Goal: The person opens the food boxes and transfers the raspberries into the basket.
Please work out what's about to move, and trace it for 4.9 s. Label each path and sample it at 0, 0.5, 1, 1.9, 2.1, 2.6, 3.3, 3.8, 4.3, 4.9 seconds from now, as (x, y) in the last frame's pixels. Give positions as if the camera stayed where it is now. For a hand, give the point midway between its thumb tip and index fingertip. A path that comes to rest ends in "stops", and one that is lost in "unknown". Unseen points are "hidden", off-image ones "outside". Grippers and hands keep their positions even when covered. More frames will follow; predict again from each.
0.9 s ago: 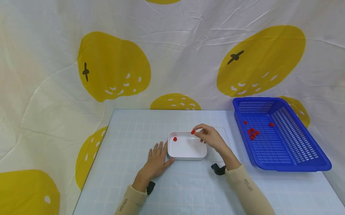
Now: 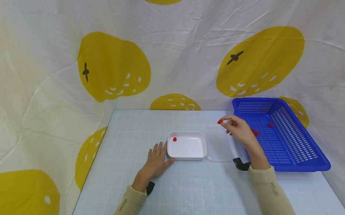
small red raspberry: (220, 122) (238, 117) (252, 116) hidden hidden hidden hidden hidden hidden hidden
right hand: (222, 122) (240, 118) (255, 117) (255, 117) (249, 115) (225, 115) (195, 123) (181, 131) (176, 138) (175, 141)

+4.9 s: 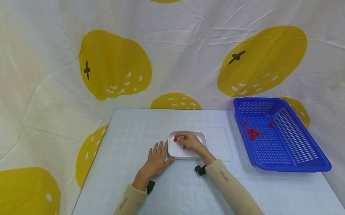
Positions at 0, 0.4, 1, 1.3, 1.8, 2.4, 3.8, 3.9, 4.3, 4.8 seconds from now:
small red raspberry: (175, 139) (176, 142) (176, 141) (177, 141) (179, 140) (183, 135) (206, 125) (208, 124) (213, 122) (225, 118)
right hand: (175, 140) (176, 142) (176, 142) (176, 142) (179, 140) (183, 135) (207, 125) (209, 124) (215, 122) (227, 118)

